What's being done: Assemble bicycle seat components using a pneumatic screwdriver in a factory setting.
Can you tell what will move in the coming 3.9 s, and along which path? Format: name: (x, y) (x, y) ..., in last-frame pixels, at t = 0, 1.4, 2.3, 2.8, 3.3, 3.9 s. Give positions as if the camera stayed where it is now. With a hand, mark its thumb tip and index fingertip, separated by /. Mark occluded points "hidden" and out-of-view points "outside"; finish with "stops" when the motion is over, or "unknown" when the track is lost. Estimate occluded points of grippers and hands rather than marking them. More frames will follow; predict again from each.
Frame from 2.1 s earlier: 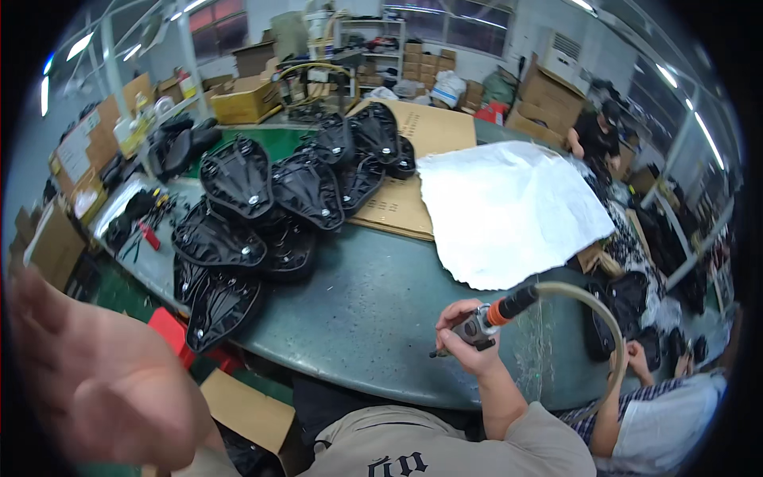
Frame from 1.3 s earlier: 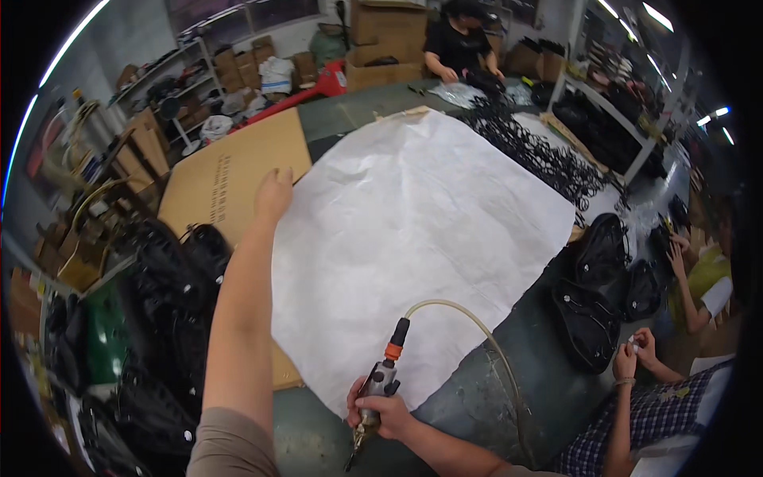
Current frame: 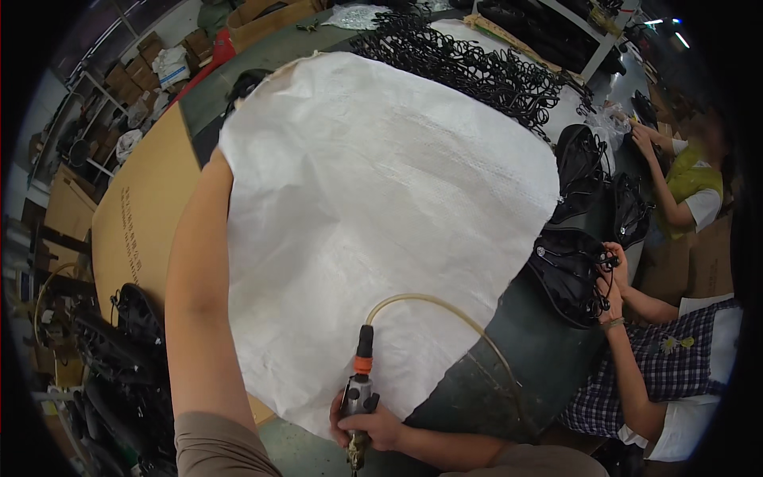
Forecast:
pneumatic screwdriver with orange collar: (359, 398) outside outside outside hidden outside
large white sheet: (376, 227) (314, 465) stops
black bicycle seat: hidden outside outside (355, 469) outside outside
left hand: (263, 144)/(252, 138) outside outside outside/(347, 475) outside outside
right hand: (339, 424)/(334, 416) outside outside outside outside outside

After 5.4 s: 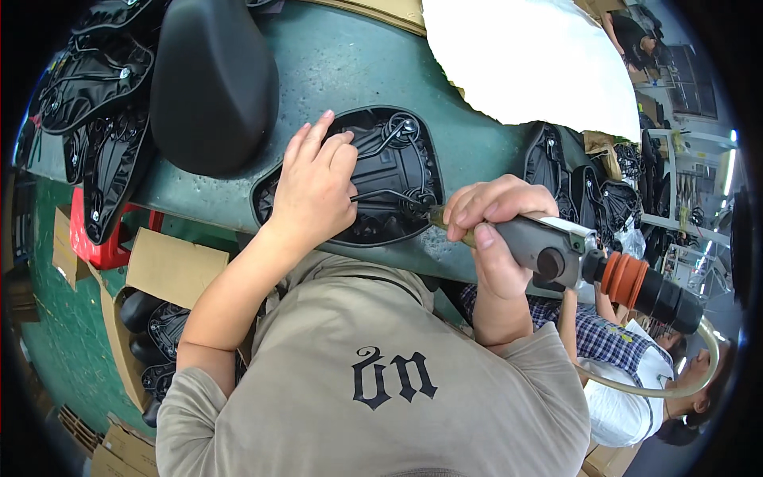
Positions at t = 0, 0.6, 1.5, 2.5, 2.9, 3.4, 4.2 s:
pneumatic screwdriver with orange collar: (548, 250) (582, 181) (571, 162) (522, 139) (516, 155) (527, 155) (494, 69)
black bicycle seat: (358, 179) (338, 207) (251, 251) (157, 342) hidden hidden hidden
black bicycle seat: (215, 86) (215, 86) (215, 86) (215, 86) (203, 78) (321, 162) (366, 198)
left hand: (337, 183)/(349, 158) (307, 201)/(326, 189) (254, 259)/(254, 236) (203, 310)/(187, 304) (285, 63)/(232, 13) (257, 128)/(267, 82) (331, 161)/(319, 151)
right hand: (471, 226)/(495, 209) (541, 173)/(552, 119) (561, 147)/(567, 114) (490, 129)/(497, 113) (470, 142)/(489, 124) (490, 136)/(508, 120) (418, 72)/(436, 44)

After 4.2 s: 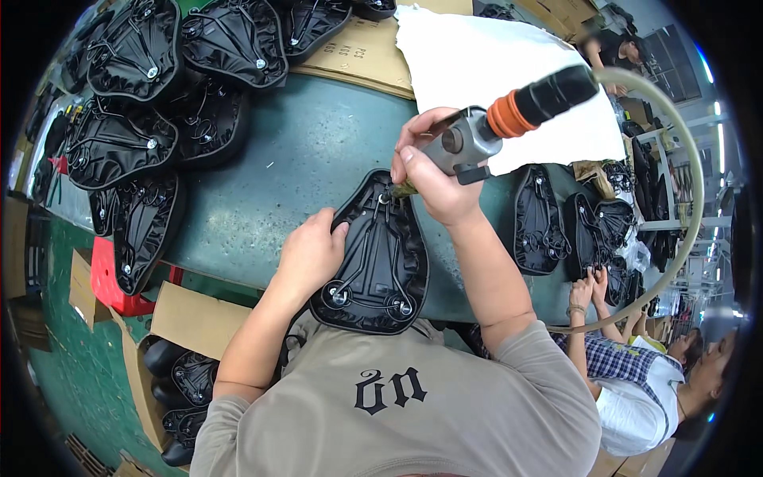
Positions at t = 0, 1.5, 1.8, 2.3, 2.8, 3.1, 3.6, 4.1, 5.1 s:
pneumatic screwdriver with orange collar: (465, 141) (531, 168) (478, 143) (500, 168) (481, 138) (548, 244) (496, 261) (459, 240) (530, 184)
black bicycle seat: (374, 256) (338, 209) (335, 205) (347, 229) (352, 238) (331, 219) (333, 216) (326, 218) (161, 404)
left hand: (341, 227)/(330, 217) (328, 206)/(344, 178) (331, 197)/(341, 178) (349, 217)/(346, 210) (350, 227)/(352, 219) (331, 214)/(331, 199) (331, 218)/(323, 195) (334, 218)/(328, 194) (157, 404)/(161, 421)
right hand: (405, 153)/(416, 128) (472, 161)/(483, 132) (422, 151)/(428, 132) (420, 171)/(431, 140) (431, 150)/(440, 130) (506, 221)/(530, 182) (427, 251)/(444, 218) (397, 238)/(407, 215) (514, 178)/(517, 173)

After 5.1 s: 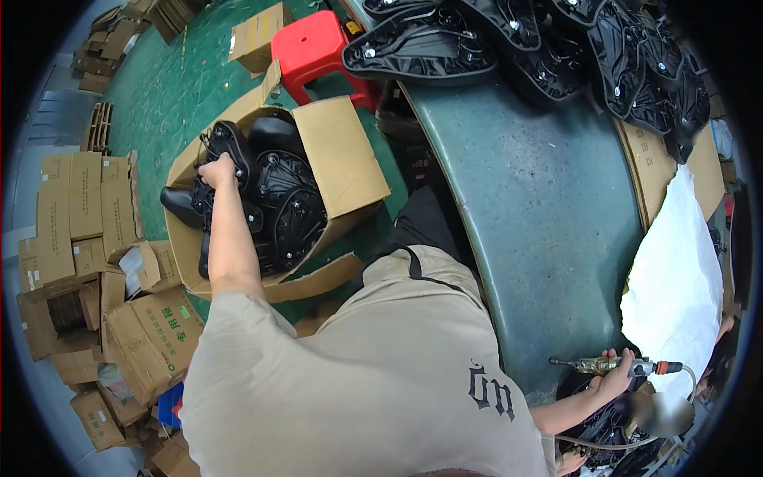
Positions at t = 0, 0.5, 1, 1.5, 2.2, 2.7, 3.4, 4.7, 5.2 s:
pneumatic screwdriver with orange collar: (626, 366) (613, 363) (582, 344) (583, 327) (606, 373) (610, 355) (634, 407) (594, 392) (594, 392)
black bicycle seat: hidden hidden (592, 283) (589, 282) (620, 269) (620, 269) (589, 284) (589, 284) (591, 292)
left hand: (227, 155)/(210, 167) (469, 120)/(485, 115) (627, 393)/(633, 382) unknown
right hand: (626, 350)/(628, 350) (612, 349)/(613, 349) (560, 342)/(572, 330) (561, 333)/(570, 318) (586, 323)/(614, 324) (577, 310)/(601, 300) (625, 383)/(655, 373) (583, 359)/(602, 357) (585, 359)/(602, 357)

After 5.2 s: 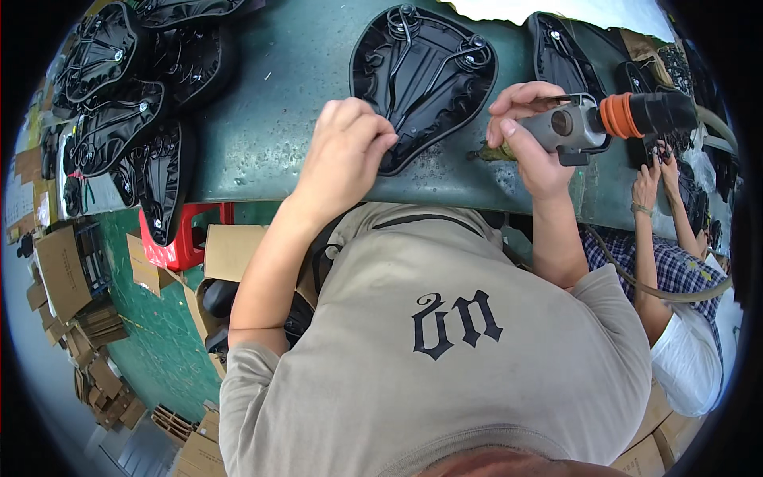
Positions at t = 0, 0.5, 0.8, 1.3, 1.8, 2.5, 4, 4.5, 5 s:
pneumatic screwdriver with orange collar: (563, 129) (561, 125) (557, 125) (553, 126) (541, 124) (561, 138) (442, 76) (643, 292) (664, 280)
black bicycle seat: (421, 81) (420, 82) (422, 83) (423, 82) (423, 80) (426, 78) (445, 121) (445, 121) (458, 119)
small metal washer: hidden (272, 190) (272, 190) (272, 190) (272, 190) (272, 190) (279, 172) hidden hidden
left hand: (387, 139)/(385, 134) (384, 138)/(376, 131) (382, 142)/(382, 132) (386, 144)/(387, 134) (380, 144)/(386, 131) (380, 140)/(385, 124) (278, 177)/(271, 171) (493, 55)/(482, 54) (534, 73)/(553, 35)
right hand: (504, 124)/(514, 97) (502, 121)/(514, 94) (498, 123)/(509, 93) (494, 125)/(505, 97) (480, 128)/(486, 93) (506, 137)/(494, 73) (369, 128)/(332, 68) (596, 243)/(629, 231) (624, 232)/(657, 217)

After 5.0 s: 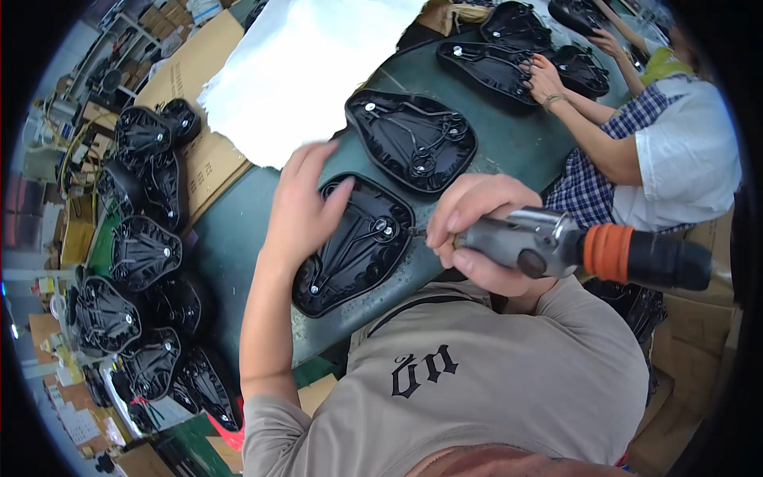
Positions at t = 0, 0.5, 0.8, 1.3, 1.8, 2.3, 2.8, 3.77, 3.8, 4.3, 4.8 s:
pneumatic screwdriver with orange collar: (531, 244) (404, 226) (386, 275) (381, 278) (369, 252) (344, 248) (299, 181) (305, 179) (319, 165) (383, 115) (399, 141)
black bicycle seat: (354, 242) (345, 246) (344, 253) (343, 254) (353, 253) (332, 277) (334, 275) (337, 281) (337, 286) (337, 445) (346, 447)
black bicycle seat: (414, 140) (414, 140) (414, 140) (414, 140) (414, 140) (414, 140) (414, 140) (414, 140) (414, 140) (363, 161) (364, 165)
left hand: (351, 183)/(335, 143) (325, 277)/(313, 254) (329, 270)/(307, 254) (327, 263)/(311, 252) (330, 275)/(320, 254) (301, 285)/(298, 273) (302, 285)/(298, 273) (307, 303)/(300, 290) (309, 308)/(299, 297) (323, 453)/(325, 465) (347, 451)/(338, 466)
right hand: (453, 255)/(456, 224) (382, 237)/(345, 198) (367, 281)/(344, 248) (348, 285)/(339, 278) (347, 272)/(335, 239) (349, 236)/(293, 212) (298, 183)/(257, 171) (305, 170)/(253, 163) (315, 149)/(268, 146) (365, 123)/(356, 123) (383, 166)/(374, 156)

